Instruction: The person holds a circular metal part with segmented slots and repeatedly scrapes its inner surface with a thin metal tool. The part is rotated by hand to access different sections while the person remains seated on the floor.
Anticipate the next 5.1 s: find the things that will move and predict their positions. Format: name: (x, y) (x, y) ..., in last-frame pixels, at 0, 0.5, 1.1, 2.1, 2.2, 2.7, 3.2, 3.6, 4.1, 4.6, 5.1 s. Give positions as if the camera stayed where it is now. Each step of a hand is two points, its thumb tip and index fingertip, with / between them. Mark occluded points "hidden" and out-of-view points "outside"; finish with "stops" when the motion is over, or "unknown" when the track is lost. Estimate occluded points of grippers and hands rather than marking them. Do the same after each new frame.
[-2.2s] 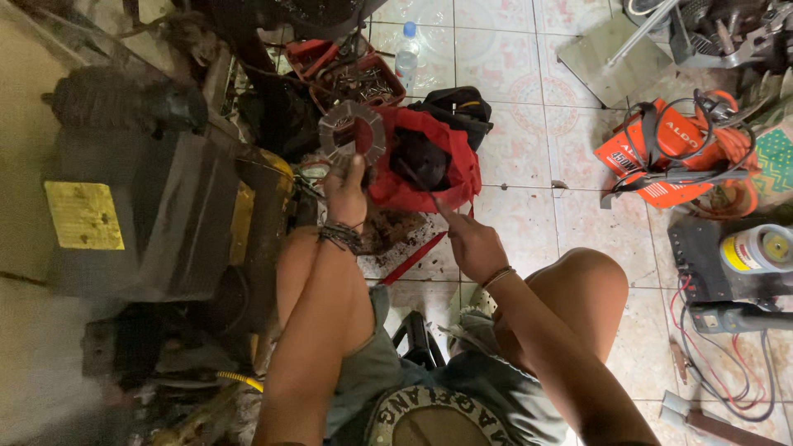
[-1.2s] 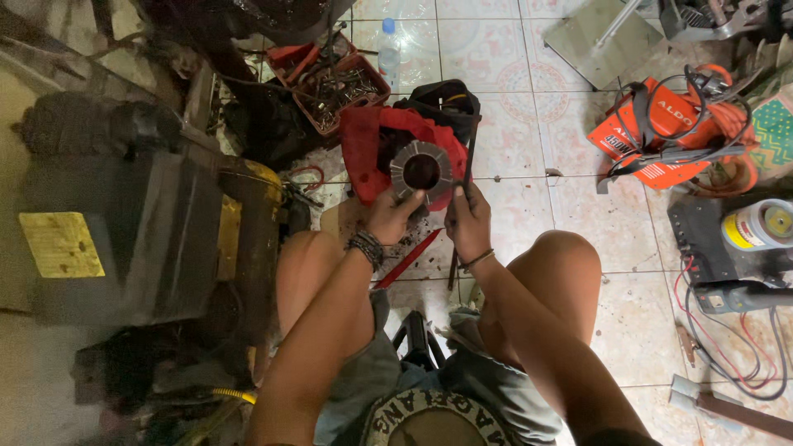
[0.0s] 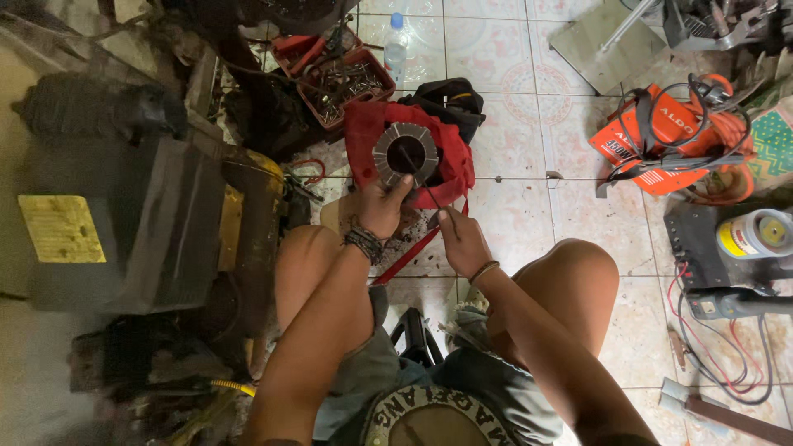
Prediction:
slotted grey metal ring: (405, 155) (409, 159) (413, 160) (375, 145) (379, 144) (376, 141) (380, 144) (387, 149) (400, 155) (397, 156) (364, 135)
thin flat metal scraping tool: (431, 196) (430, 196) (432, 194) (441, 191) (442, 189) (421, 189) (420, 189) (420, 189) (420, 182) (420, 185) (429, 182)
left hand: (406, 180)/(407, 197) (420, 185)/(420, 203) (418, 184)/(419, 202) (368, 161)/(382, 167) (373, 163)/(385, 173) (373, 164)/(386, 177) (376, 168)/(388, 181) (384, 170)/(393, 193) (399, 163)/(403, 189) (397, 168)/(398, 182) (359, 159)/(371, 167)
right hand: (444, 213)/(437, 228) (442, 212)/(435, 229) (442, 209)/(434, 227) (454, 216)/(442, 202) (456, 217)/(449, 186) (446, 232)/(428, 196) (448, 231)/(426, 198) (448, 230)/(425, 196) (445, 223)/(424, 188) (446, 227)/(423, 193) (452, 225)/(435, 193)

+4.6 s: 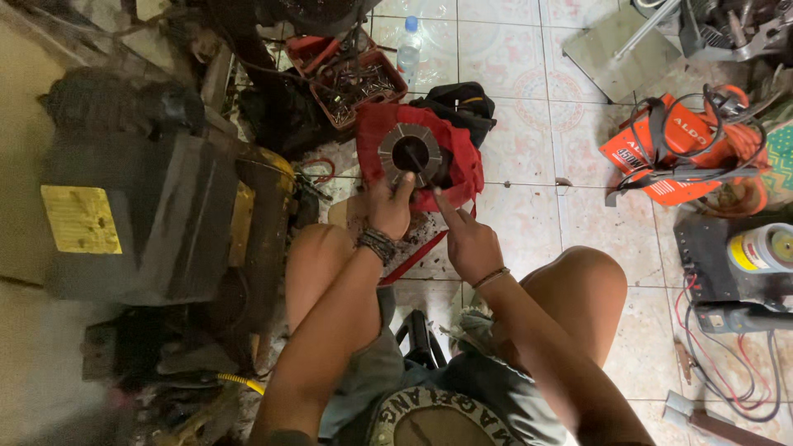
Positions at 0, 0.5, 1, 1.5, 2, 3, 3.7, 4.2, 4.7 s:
slotted grey metal ring: (410, 155) (378, 133) (411, 150) (395, 140) (407, 146) (355, 129) (381, 135) (385, 139) (366, 135)
thin flat metal scraping tool: (432, 185) (442, 182) (439, 184) (439, 187) (436, 184) (430, 194) (435, 190) (433, 191) (424, 201)
left hand: (410, 167)/(411, 181) (372, 157)/(384, 165) (409, 158)/(403, 188) (392, 163)/(405, 176) (409, 159)/(412, 182) (360, 151)/(368, 155) (379, 162)/(388, 163) (381, 163)/(392, 172) (368, 159)/(378, 167)

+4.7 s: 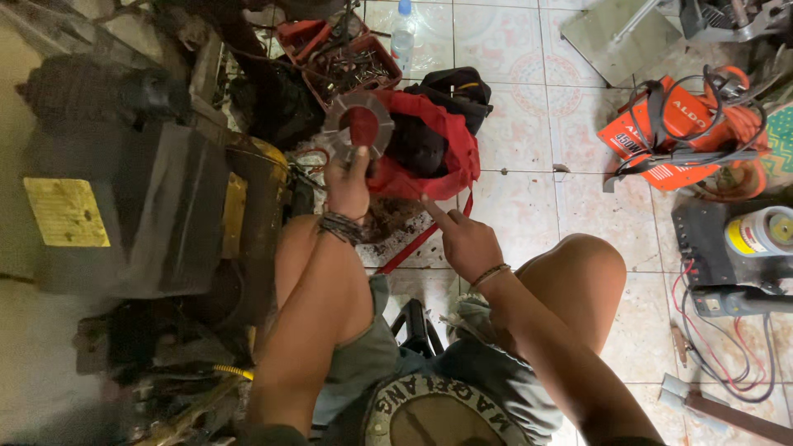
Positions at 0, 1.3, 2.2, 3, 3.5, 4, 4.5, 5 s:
slotted grey metal ring: (358, 126) (375, 128) (400, 142) (376, 129) (385, 130) (405, 140) (415, 152) (374, 133)
thin flat metal scraping tool: (418, 192) (429, 185) (424, 178) (428, 183) (429, 184) (430, 175) (430, 174) (428, 190)
left hand: (361, 150)/(371, 158) (371, 154)/(381, 160) (402, 156)/(400, 184) (373, 153)/(384, 159) (381, 156)/(392, 168) (402, 164)/(406, 172) (413, 169)/(416, 193) (368, 159)/(378, 172)
right hand: (448, 227)/(423, 198) (455, 222)/(434, 191) (450, 214)/(427, 184) (454, 223)/(435, 191) (453, 223)/(436, 191) (446, 216)/(435, 179) (447, 217)/(436, 180) (460, 229)/(435, 199)

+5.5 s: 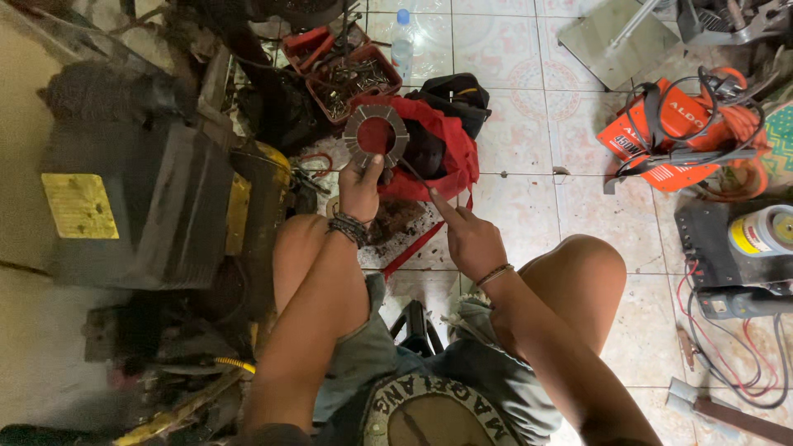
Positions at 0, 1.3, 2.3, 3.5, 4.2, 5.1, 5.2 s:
slotted grey metal ring: (375, 136) (372, 132) (392, 141) (400, 145) (394, 140) (402, 146) (390, 139)
left hand: (374, 158)/(384, 163) (370, 153)/(379, 158) (385, 163)/(391, 186) (396, 156)/(401, 185) (390, 165)/(391, 187) (396, 165)/(391, 194) (386, 154)/(387, 188)

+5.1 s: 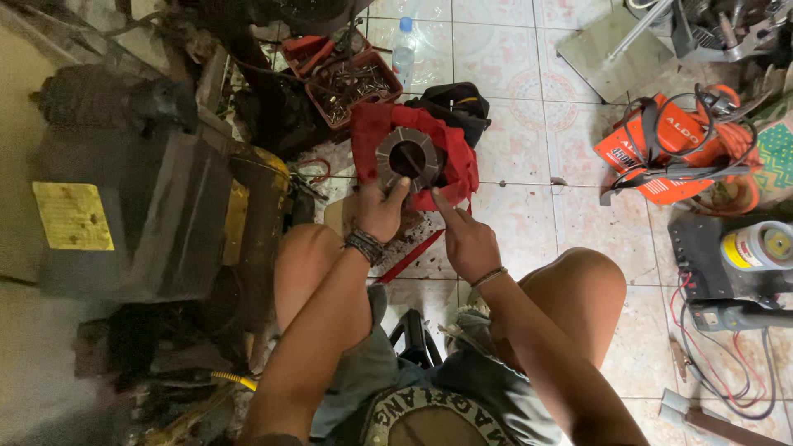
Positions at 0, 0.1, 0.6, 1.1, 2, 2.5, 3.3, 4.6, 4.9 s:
slotted grey metal ring: (406, 159) (395, 151) (406, 157) (383, 147) (383, 147) (376, 138) (381, 142) (384, 145) (392, 149)
left hand: (400, 177)/(394, 206) (390, 166)/(390, 200) (405, 166)/(398, 196) (379, 160)/(381, 188) (379, 160)/(377, 193) (368, 164)/(377, 179) (378, 165)/(388, 179) (377, 165)/(385, 179) (387, 167)/(391, 189)

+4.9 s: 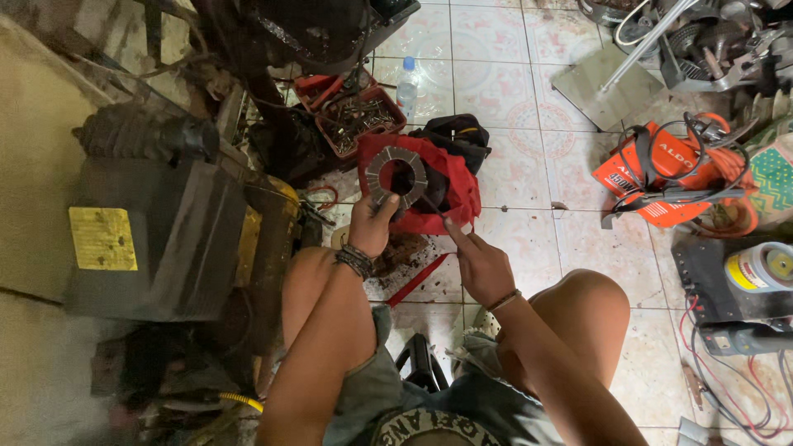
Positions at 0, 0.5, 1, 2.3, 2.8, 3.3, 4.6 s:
slotted grey metal ring: (396, 177) (420, 192) (401, 182) (405, 175) (402, 176) (400, 175) (396, 172)
left hand: (392, 194)/(395, 214) (411, 199)/(406, 218) (395, 199)/(400, 217) (400, 194)/(408, 205) (399, 194)/(406, 210) (398, 190)/(401, 216) (392, 189)/(401, 210)
right hand: (464, 251)/(447, 222) (467, 248)/(449, 218) (468, 248)/(454, 216) (453, 242)/(438, 210) (450, 244)/(434, 210) stops

